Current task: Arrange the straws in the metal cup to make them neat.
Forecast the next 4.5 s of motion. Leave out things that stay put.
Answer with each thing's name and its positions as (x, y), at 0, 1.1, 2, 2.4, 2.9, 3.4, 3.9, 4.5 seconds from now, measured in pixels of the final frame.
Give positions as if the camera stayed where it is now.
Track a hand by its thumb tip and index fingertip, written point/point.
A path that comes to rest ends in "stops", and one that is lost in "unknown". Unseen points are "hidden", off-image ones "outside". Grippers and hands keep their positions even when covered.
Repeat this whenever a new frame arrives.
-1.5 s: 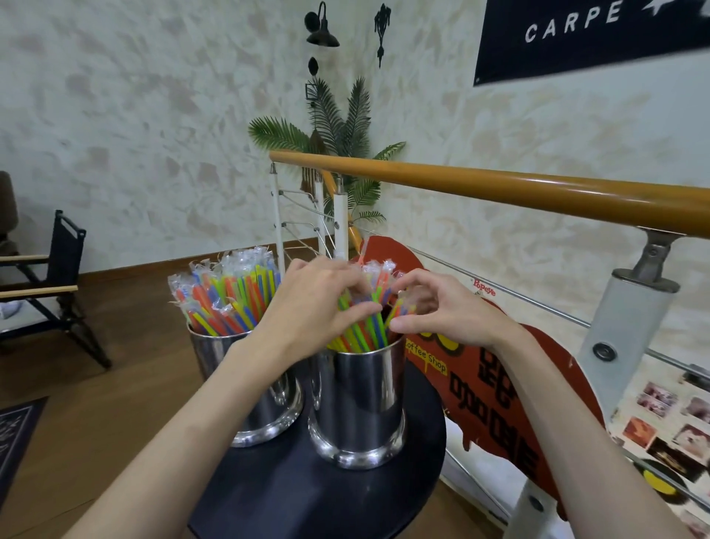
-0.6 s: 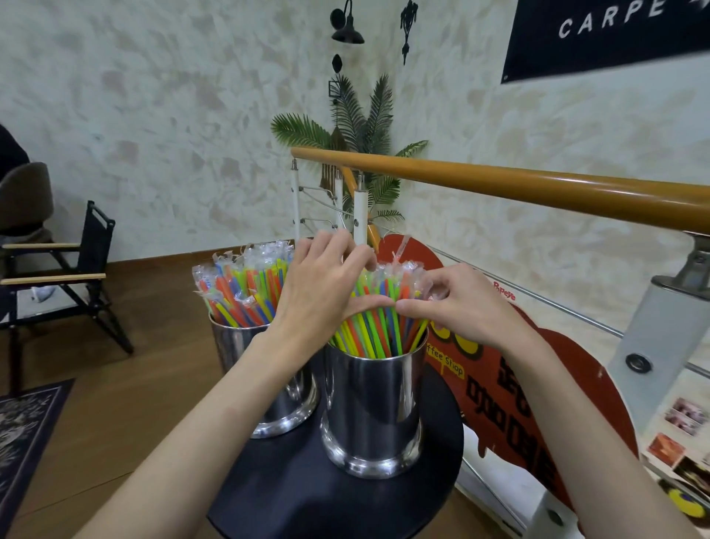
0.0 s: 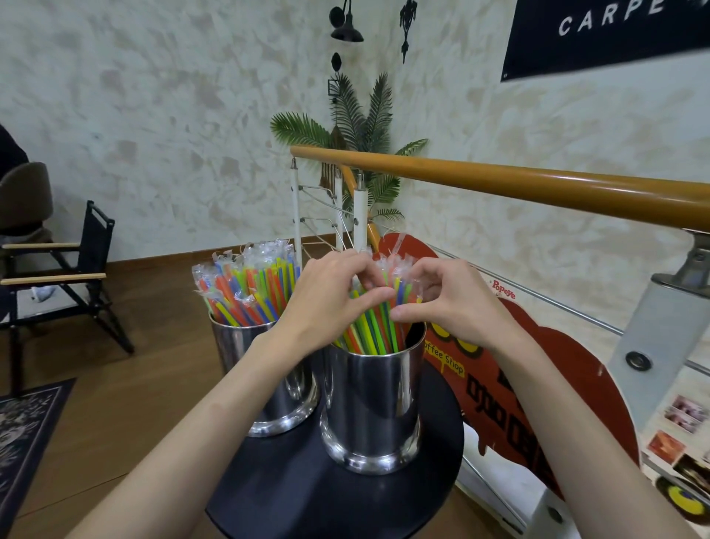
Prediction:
left hand: (398, 289)/(383, 286) (395, 285)/(390, 270) (399, 278)/(387, 276) (396, 278)/(393, 264) (400, 285)/(391, 284) (391, 265)/(383, 267) (395, 260)/(383, 265) (388, 269)/(384, 266)
right hand: (386, 316)/(400, 291) (393, 293)/(401, 282) (392, 288)/(399, 273) (389, 291)/(397, 282) (382, 301)/(397, 292) (381, 312)/(400, 304) (417, 265)/(384, 296) (401, 298)/(378, 298)

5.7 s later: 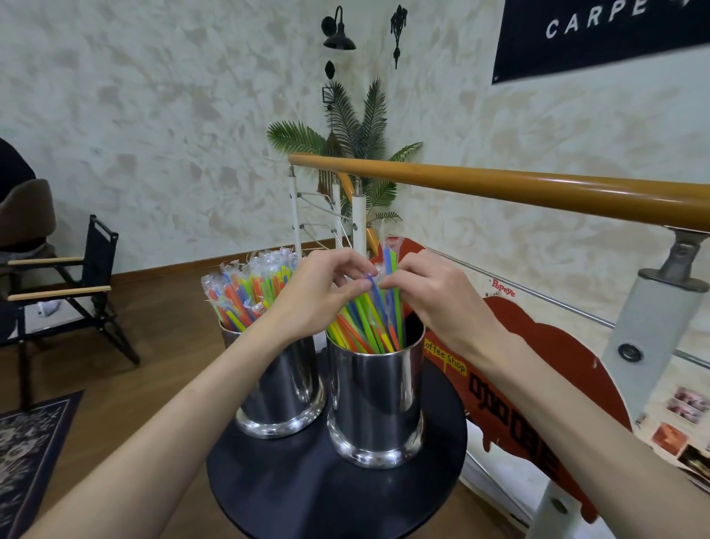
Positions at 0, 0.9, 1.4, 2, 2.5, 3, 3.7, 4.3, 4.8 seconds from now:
small bunch of blue and green straws: (386, 298) (391, 249) (364, 216) (357, 273) (358, 272) hidden hidden hidden hidden
single blue straw: hidden hidden hidden hidden hidden hidden (396, 300) (399, 286) (391, 271)
left hand: (370, 281)/(375, 276) (356, 285)/(367, 284) (363, 246)/(349, 202) (370, 257)/(367, 264) (387, 278)/(353, 221) (381, 287)/(378, 279) (417, 299)/(379, 281) (375, 289)/(370, 273) (395, 288)/(388, 297)
right hand: (400, 295)/(388, 284) (439, 198)/(430, 195) (359, 275)/(378, 277) (408, 290)/(384, 290) (396, 325)/(387, 315) (397, 273)/(395, 274) (372, 269)/(396, 270) (387, 254)/(414, 237) (385, 224)/(400, 221)

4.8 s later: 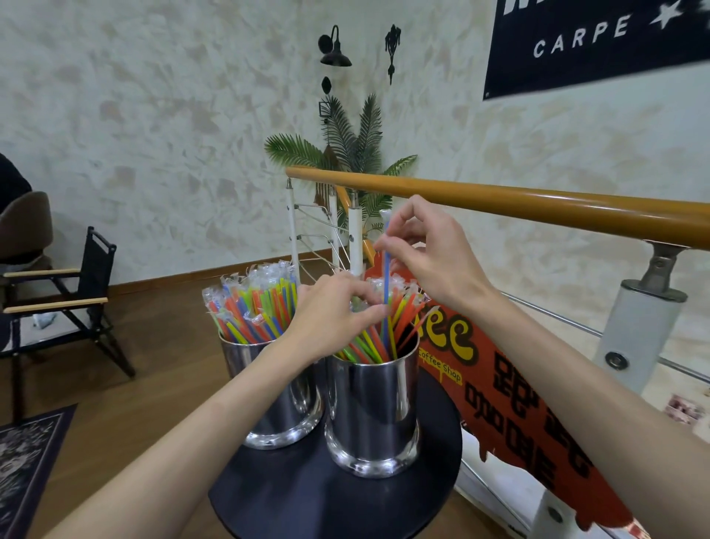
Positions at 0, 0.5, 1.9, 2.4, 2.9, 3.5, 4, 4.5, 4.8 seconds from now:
bundle of colorful wrapped straws: (375, 328) (372, 328) (378, 325) (386, 320) (381, 321) (386, 322) (398, 327) (385, 322) (383, 322)
single blue straw: (386, 283) (376, 272) hidden hidden hidden hidden hidden hidden hidden
left hand: (390, 300)/(383, 309) (380, 281)/(379, 297) (370, 294)/(366, 308) (427, 342)/(398, 302) (376, 310)/(368, 283) (364, 305)/(374, 298) (415, 294)/(406, 291) (389, 268)/(392, 262) (382, 270)/(383, 247)
right hand: (380, 239)/(394, 236) (387, 274)/(362, 268) (410, 260)/(400, 262) (434, 307)/(427, 301) (412, 339)/(431, 312) (400, 338)/(422, 317) (413, 331)/(426, 322) (398, 281)/(405, 263) (398, 275)/(404, 259)

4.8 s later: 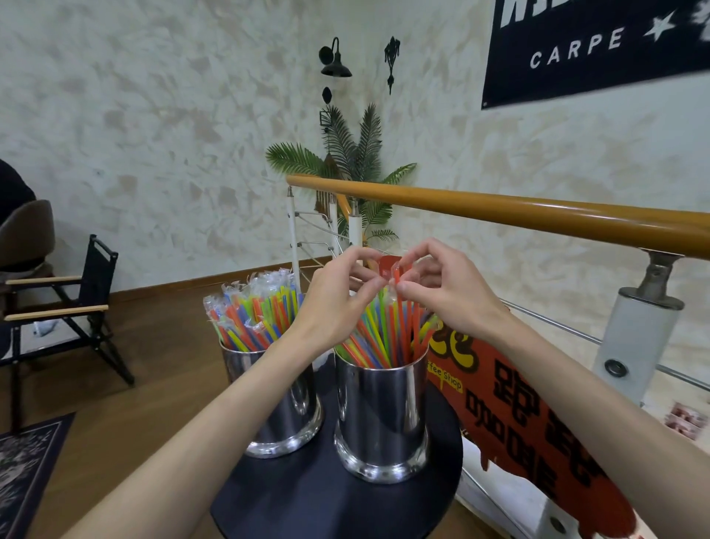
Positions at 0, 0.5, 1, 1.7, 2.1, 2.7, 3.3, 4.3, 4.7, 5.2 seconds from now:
pair of orange straws: (401, 317) (407, 323) (402, 321) (390, 305) (394, 284) (417, 234) (404, 293) (387, 310) (390, 299) hidden
single orange straw: hidden hidden hidden hidden hidden hidden hidden (367, 302) (373, 291) (384, 286)
left hand: (382, 278)/(383, 256) (382, 322)/(393, 285) (394, 291)/(391, 274) (385, 247)/(385, 247) (383, 213)/(384, 216) (362, 307)/(355, 312) (354, 305)/(358, 302) (349, 242)/(363, 240) (354, 214)/(367, 212) (348, 208)/(361, 210)
right hand: (397, 284)/(403, 268) (405, 295)/(407, 277) (393, 300)/(404, 276) (402, 270)/(403, 291) (409, 293)/(378, 288) (399, 240)/(392, 235) (387, 313)/(393, 311) (381, 338)/(386, 310) (382, 317)/(408, 289) (388, 314)/(367, 292)

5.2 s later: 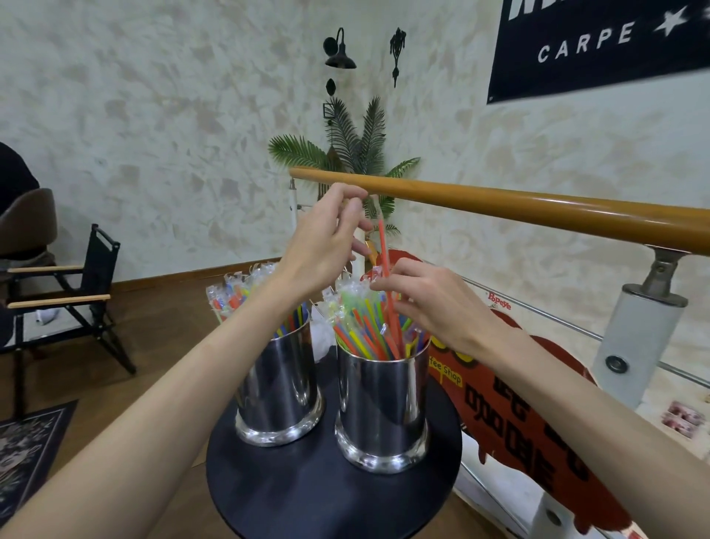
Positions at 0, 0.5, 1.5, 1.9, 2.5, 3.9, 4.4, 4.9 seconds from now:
bundle of colorful wrapped straws: (375, 323) (387, 321) (389, 323) (395, 316) (388, 310) (386, 320) (387, 321) (392, 321)
single orange straw: (388, 278) (425, 205) hidden hidden hidden hidden hidden hidden
left hand: (353, 199)/(367, 201) (370, 290)/(374, 275) (396, 297)/(363, 322) (432, 360)/(419, 319) (441, 343)/(425, 330) (393, 320)/(391, 289) (394, 329)/(392, 291) (413, 308)/(397, 293)
right hand: (391, 306)/(371, 284) (409, 213)/(401, 202) (433, 306)/(413, 297) (434, 353)/(412, 303) (423, 352)/(419, 333) (394, 319)/(396, 278) (393, 319)/(396, 287) (393, 323)/(414, 317)

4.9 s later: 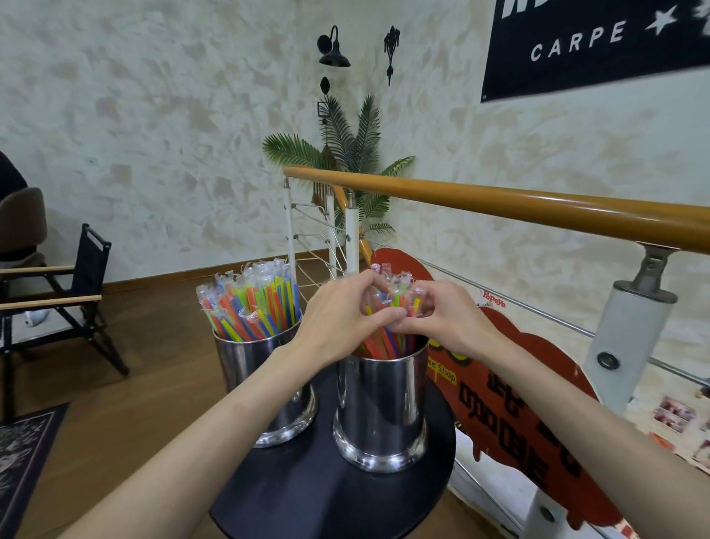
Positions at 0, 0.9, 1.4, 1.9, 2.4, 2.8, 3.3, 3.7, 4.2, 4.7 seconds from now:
left hand: (405, 307)/(389, 292) (385, 316)/(384, 291) (392, 312)/(383, 304) (377, 315)/(383, 290) (407, 319)/(391, 303) (403, 312)/(382, 308) (392, 320)/(386, 280) (411, 317)/(400, 284) (389, 320)/(387, 318) (388, 318)/(395, 311)
right hand: (385, 322)/(406, 316) (394, 315)/(401, 301) (401, 310)/(398, 308) (406, 310)/(405, 310) (411, 310)/(408, 306) (406, 315)/(413, 312) (404, 329)/(402, 315) (396, 336)/(410, 332) (431, 343)/(435, 319) (402, 375)/(396, 311)

